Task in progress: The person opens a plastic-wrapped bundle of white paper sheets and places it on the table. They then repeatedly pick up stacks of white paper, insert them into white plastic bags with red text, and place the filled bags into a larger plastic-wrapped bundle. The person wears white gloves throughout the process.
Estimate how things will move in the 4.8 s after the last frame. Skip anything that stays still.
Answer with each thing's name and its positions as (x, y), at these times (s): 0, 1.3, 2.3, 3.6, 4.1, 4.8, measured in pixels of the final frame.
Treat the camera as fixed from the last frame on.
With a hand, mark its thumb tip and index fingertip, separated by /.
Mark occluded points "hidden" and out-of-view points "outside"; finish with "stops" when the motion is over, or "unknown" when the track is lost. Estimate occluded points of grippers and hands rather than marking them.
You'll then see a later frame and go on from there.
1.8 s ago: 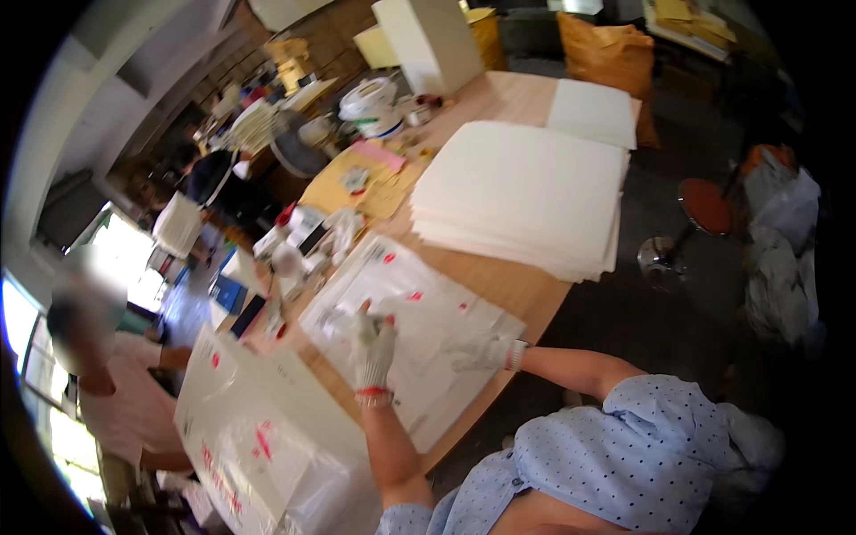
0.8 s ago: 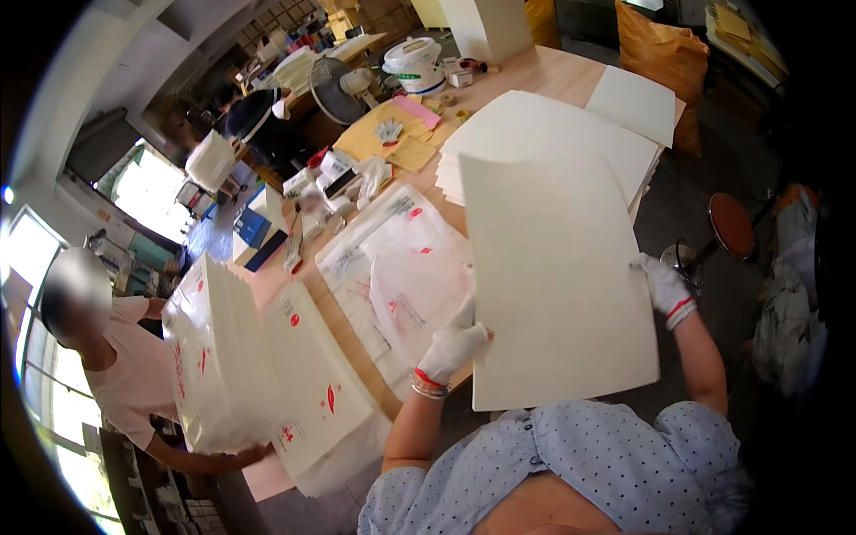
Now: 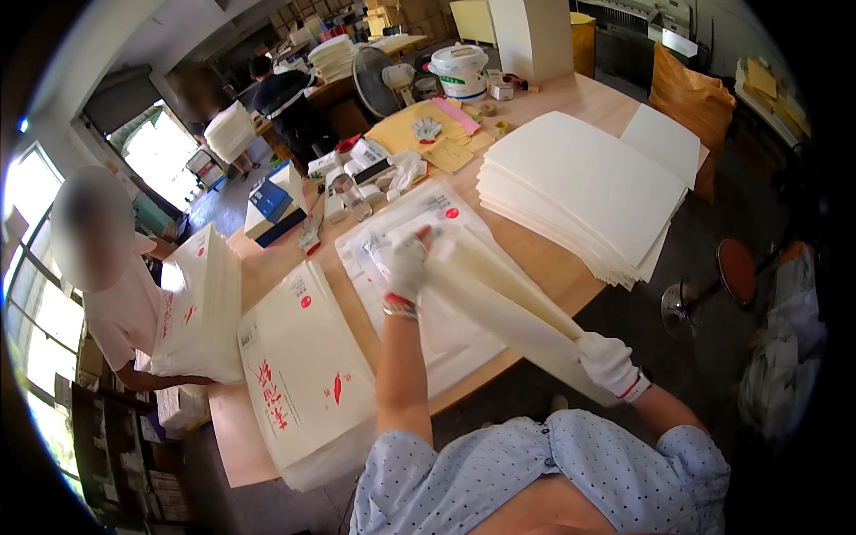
plastic bag with red text: (435, 274) (484, 337) (297, 378) (308, 366) stops
plastic bag with red text: hidden hidden (437, 294) (439, 283) (452, 277) (454, 279)
stack of white paper sheets: (515, 308) (486, 333) (296, 371) hidden hidden hidden
stack of white paper sheets: (588, 181) (588, 181) (588, 181) (588, 181) (588, 181) (602, 258)
left hand: (434, 241)/(435, 232) (457, 457)/(456, 443) (259, 467)/(261, 461) (427, 295)/(431, 291) (406, 272)/(397, 247) (551, 319)/(556, 306)
right hand: (587, 351)/(581, 349) (596, 375)/(587, 342) (389, 420)/(389, 425) (474, 330)/(472, 313) (588, 277)/(586, 254) (657, 291)/(651, 282)

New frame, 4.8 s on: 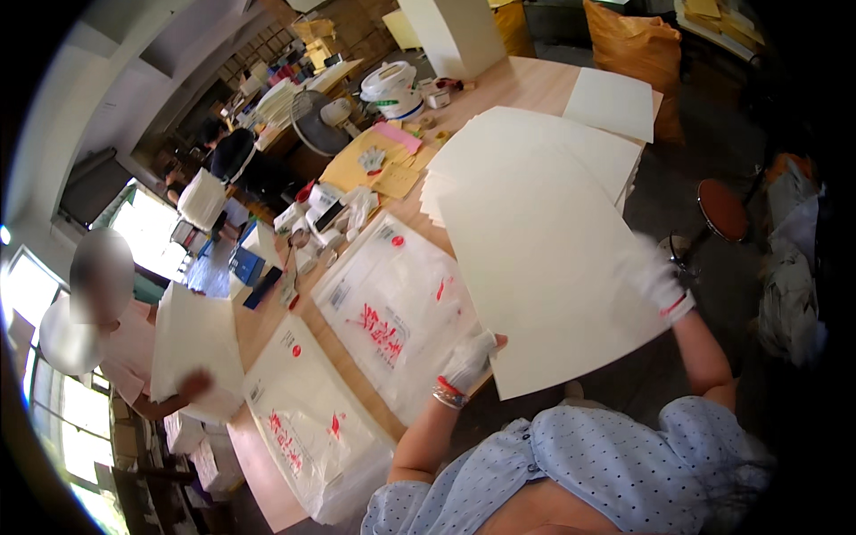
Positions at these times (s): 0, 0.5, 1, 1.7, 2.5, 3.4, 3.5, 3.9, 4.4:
plastic bag with red text: (399, 314) (399, 314) (388, 298) (395, 280) (443, 364) (295, 429) (299, 425) (306, 415) (306, 415)
stack of white paper sheets: (542, 261) (556, 265) (482, 318) (457, 343) (454, 366) (297, 423) (301, 419) hidden hidden
left hand: (504, 333)/(510, 317) (459, 332)/(430, 309) (397, 271)/(395, 263) (379, 365)/(374, 358) (471, 477)/(466, 476) (289, 507)/(287, 502) (300, 517)/(300, 508) (465, 392)/(458, 387) (445, 347)/(445, 353)
right hand: (617, 276)/(610, 267) (574, 329)/(573, 312) (536, 338)/(539, 335) (492, 275)/(490, 259) (579, 379)/(574, 372) (384, 456)/(390, 457) (384, 466)/(392, 466) (503, 382)/(505, 382) (456, 352)/(454, 354)

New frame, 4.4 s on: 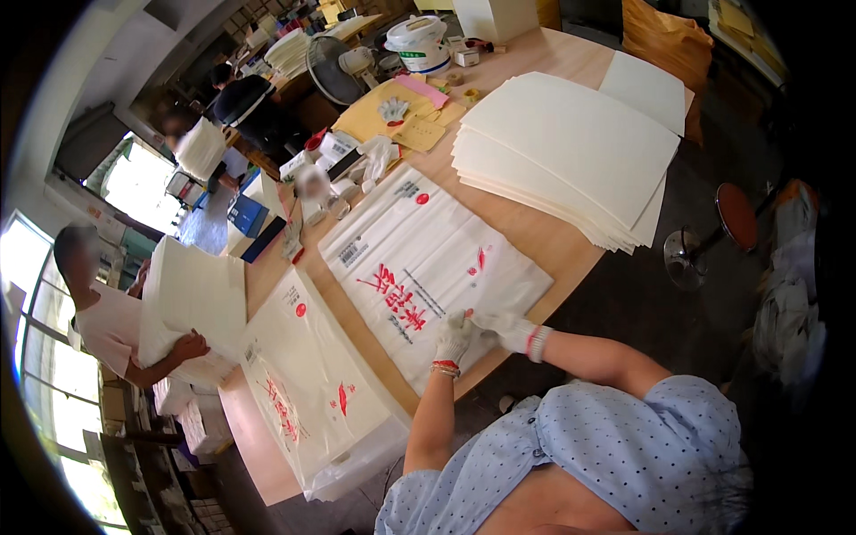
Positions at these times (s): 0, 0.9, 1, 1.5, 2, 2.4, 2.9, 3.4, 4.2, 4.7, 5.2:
plastic bag with red text: (431, 278) (449, 267) (446, 273) (446, 273) (446, 273) (446, 273) (446, 273) (427, 266) (427, 286) (463, 316) (399, 356)
stack of white paper sheets: (572, 150) (577, 143) (581, 144) (584, 193) (591, 202) (580, 252) (598, 210) (530, 293) (475, 336) (463, 316) (399, 343)
left hand: (467, 315)/(465, 321) (397, 276)/(370, 255) (446, 284)/(421, 261) (548, 259)/(559, 261) (561, 270)/(559, 261) (525, 326)/(529, 294) (399, 231)/(356, 224) (513, 257)/(505, 230) (417, 382)/(406, 375) (466, 439)/(466, 434) (362, 469)/(363, 468)
right hand: (482, 321)/(476, 323) (617, 228)/(616, 186) (621, 227)/(623, 182) (616, 266)/(614, 253) (690, 210)/(697, 188) (628, 280)/(619, 270) (617, 284)/(619, 266) (530, 290)/(531, 280) (540, 284)/(525, 251) (584, 331)/(577, 306) (508, 341)/(499, 341)

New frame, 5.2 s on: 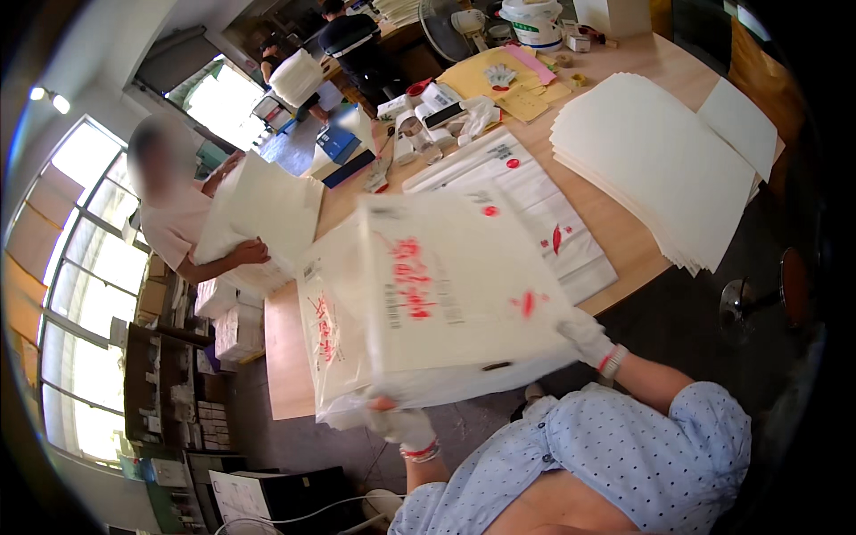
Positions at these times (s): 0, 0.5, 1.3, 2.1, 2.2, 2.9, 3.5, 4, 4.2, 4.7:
plastic bag with red text: (461, 294) (368, 312) stops
plastic bag with red text: (535, 207) (535, 207) (503, 236) (512, 234) (517, 232) (515, 229) (513, 236) (510, 208) (490, 223) (498, 215)
stack of white paper sheets: (461, 288) (370, 306) hidden hidden hidden hidden hidden hidden hidden hidden
stack of white paper sheets: (653, 160) (653, 160) (653, 160) (653, 160) (653, 160) (653, 251) (661, 233) (592, 286) (557, 281) (539, 309)
left hand: (385, 398)/(386, 397) (333, 414)/(338, 406) (531, 284)/(528, 288) (496, 225)/(481, 200) (491, 229)/(476, 201) (608, 301)/(609, 283) (544, 247)/(540, 226) (593, 233)/(600, 205) (575, 266)/(570, 234) (458, 292)/(452, 283)
right hand: (560, 321)/(552, 318) (445, 379)/(445, 379) (549, 302)/(542, 305) (613, 292)/(610, 263) (650, 283)/(651, 251) (721, 283)/(717, 287) (668, 325)/(670, 312) (602, 280)/(604, 274) (595, 237)/(600, 218) (598, 238)/(599, 216)

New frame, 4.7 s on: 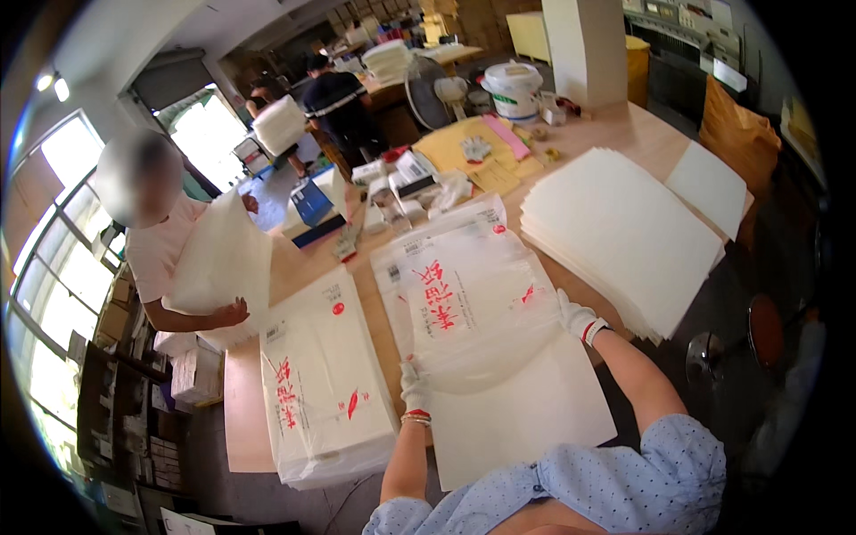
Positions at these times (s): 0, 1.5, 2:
plastic bag with red text: (465, 294) (492, 365) (320, 385)
stack of white paper sheets: (502, 381) (491, 355) (321, 379)
left hand: (422, 366)/(416, 357) (435, 460)/(440, 464) (265, 465)/(267, 457)
right hand: (563, 314)/(564, 292) (587, 398)/(586, 393) (393, 445)/(389, 444)

